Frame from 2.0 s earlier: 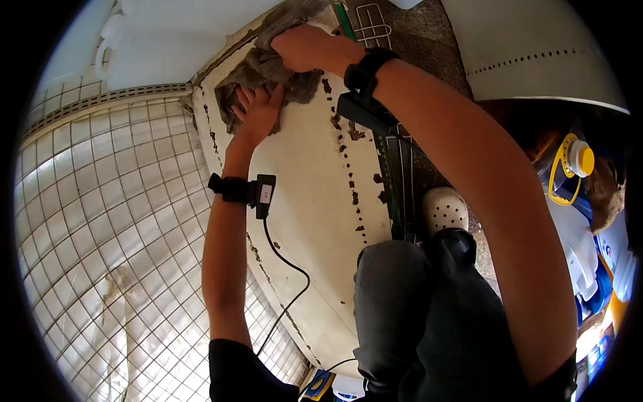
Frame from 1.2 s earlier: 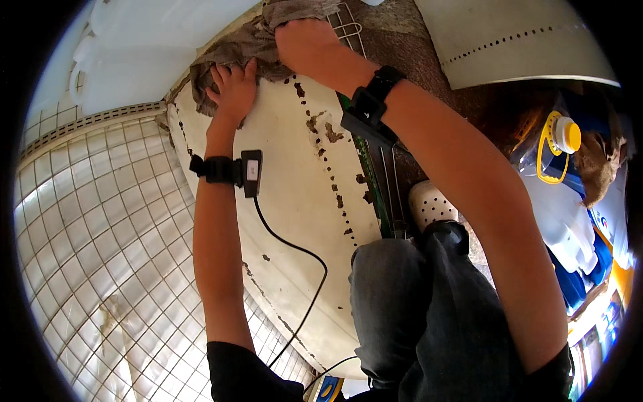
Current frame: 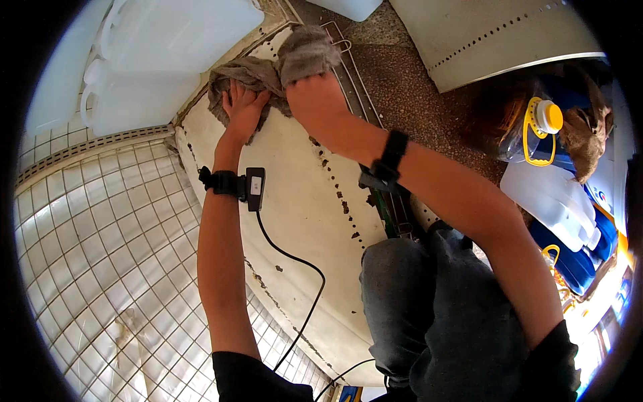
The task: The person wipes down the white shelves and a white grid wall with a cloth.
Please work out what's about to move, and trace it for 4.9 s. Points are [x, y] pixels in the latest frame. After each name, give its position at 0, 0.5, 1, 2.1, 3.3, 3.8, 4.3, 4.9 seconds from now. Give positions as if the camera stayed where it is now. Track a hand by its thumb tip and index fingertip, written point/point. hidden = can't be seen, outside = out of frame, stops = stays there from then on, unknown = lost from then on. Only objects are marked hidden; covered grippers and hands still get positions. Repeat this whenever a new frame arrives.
gray-brown cleaning cloth: [267, 72] [256, 71] [258, 68] [263, 75] [284, 80] [283, 150] [271, 139] [231, 150]
left hand: [266, 95]/[260, 88] [257, 101]/[255, 99] [263, 91]/[241, 81] [256, 85]/[249, 84] [265, 110]/[253, 96] [274, 197]/[263, 193] [246, 175]/[236, 171] [224, 165]/[209, 162]
right hand: [305, 104]/[305, 100] [287, 79]/[288, 76] [288, 67]/[290, 63] [294, 84]/[293, 72] [301, 106]/[302, 77] [275, 94]/[286, 71] [278, 93]/[272, 70] [210, 133]/[207, 116]

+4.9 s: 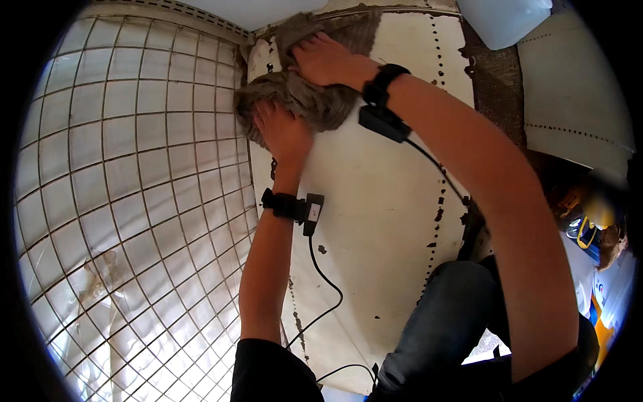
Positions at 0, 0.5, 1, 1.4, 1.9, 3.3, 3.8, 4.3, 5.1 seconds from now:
gray-brown cleaning cloth: [306, 97] [313, 127] [298, 129] [289, 146] [284, 137] [284, 135] [297, 126] [342, 121] [328, 133]
left hand: [292, 111]/[273, 99] [295, 146]/[283, 130] [286, 176]/[274, 158] [289, 177]/[279, 161] [279, 175]/[266, 165] [281, 176]/[264, 161] [277, 176]/[266, 160] [283, 172]/[273, 153] [286, 171]/[275, 155]
right hand: [290, 69]/[294, 50] [307, 112]/[300, 96] [260, 77]/[269, 54] [264, 127]/[268, 117] [244, 87]/[255, 66] [253, 99]/[261, 85] [265, 83]/[278, 63] [384, 76]/[401, 56] [354, 99]/[368, 83]

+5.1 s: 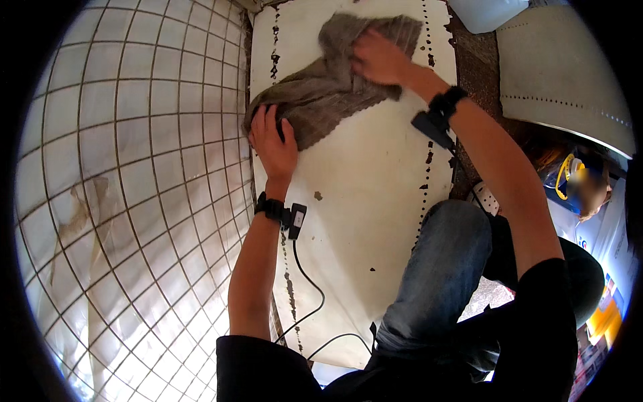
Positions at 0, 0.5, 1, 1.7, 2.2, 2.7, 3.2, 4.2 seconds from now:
gray-brown cleaning cloth: [327, 88] [337, 88] [296, 101] [292, 120] [309, 86] [339, 78] [344, 79] [307, 42]
left hand: [285, 121]/[275, 107] [292, 138]/[281, 121] [291, 140]/[283, 123] [292, 140]/[284, 136] [285, 140]/[268, 127] [285, 137]/[265, 123] [285, 114]/[263, 98] [275, 37]/[267, 23]
right hand: [353, 61]/[365, 50] [364, 40]/[384, 31] [259, 45]/[273, 31] [268, 115]/[273, 107] [291, 52]/[307, 35] [383, 39]/[402, 44] [387, 53]/[405, 40] [342, 20]/[344, 14]

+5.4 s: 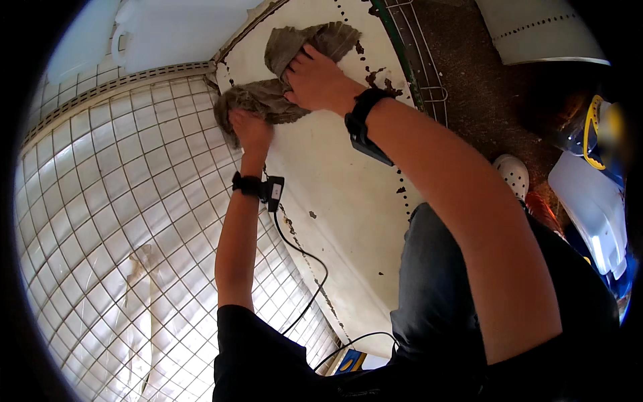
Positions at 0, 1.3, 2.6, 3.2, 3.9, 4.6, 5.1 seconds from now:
gray-brown cleaning cloth: [273, 90] [339, 56] [261, 75] [280, 42] [327, 91] [313, 188] [284, 247]
left hand: [254, 116]/[233, 108] [339, 94]/[311, 72] [253, 96]/[239, 85] [249, 90]/[235, 82] [311, 150]/[288, 133] [296, 203]/[313, 206] [291, 292]/[295, 284]
right hand: [282, 100]/[286, 75] [328, 1]/[355, 5] [249, 79]/[251, 61] [336, 9]/outside [381, 17]/[402, 23] [134, 36]/outside unknown

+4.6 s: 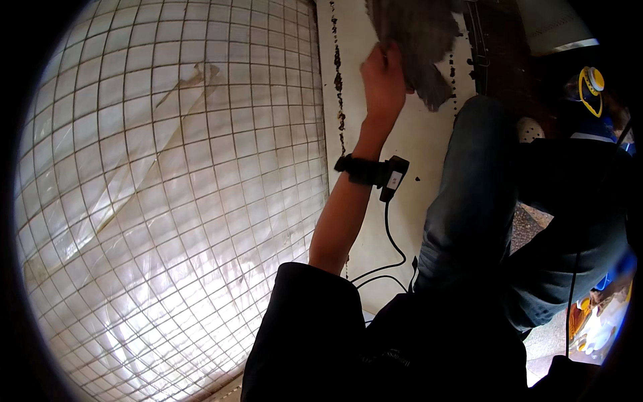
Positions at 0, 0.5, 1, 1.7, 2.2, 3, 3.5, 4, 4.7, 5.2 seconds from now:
gray-brown cleaning cloth: [417, 35] [372, 79] [335, 119] [320, 97] [295, 112] [274, 117] [290, 160] [277, 158] [218, 180] [232, 177]
left hand: [398, 46]/[404, 60] [356, 128]/[356, 135] [320, 161]/[333, 167] [427, 110]/[428, 106] [316, 135]/[297, 124] [283, 126]/[265, 118] [321, 194]/[303, 180] [293, 201]/[291, 198] [217, 186]/[207, 185] [229, 188]/[223, 184]

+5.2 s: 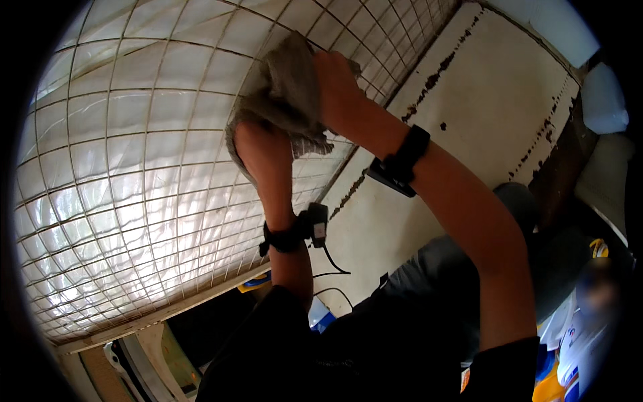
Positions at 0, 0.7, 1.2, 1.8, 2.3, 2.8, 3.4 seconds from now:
gray-brown cleaning cloth: [284, 92] [245, 104] [232, 84] [227, 78] [236, 83] [245, 87] [269, 76]
left hand: [279, 104]/[272, 94] [239, 119]/[236, 115] [242, 103]/[240, 115] [287, 107]/[277, 100] [364, 134]/[357, 120] [380, 124]/[374, 108] [368, 211]/[364, 195]
right hand: [287, 94]/[298, 85] [261, 77]/[262, 75] [247, 70]/[250, 72] [271, 41]/[274, 41] [249, 37]/[253, 34] [246, 49]/[250, 45] [285, 75]/[289, 71]

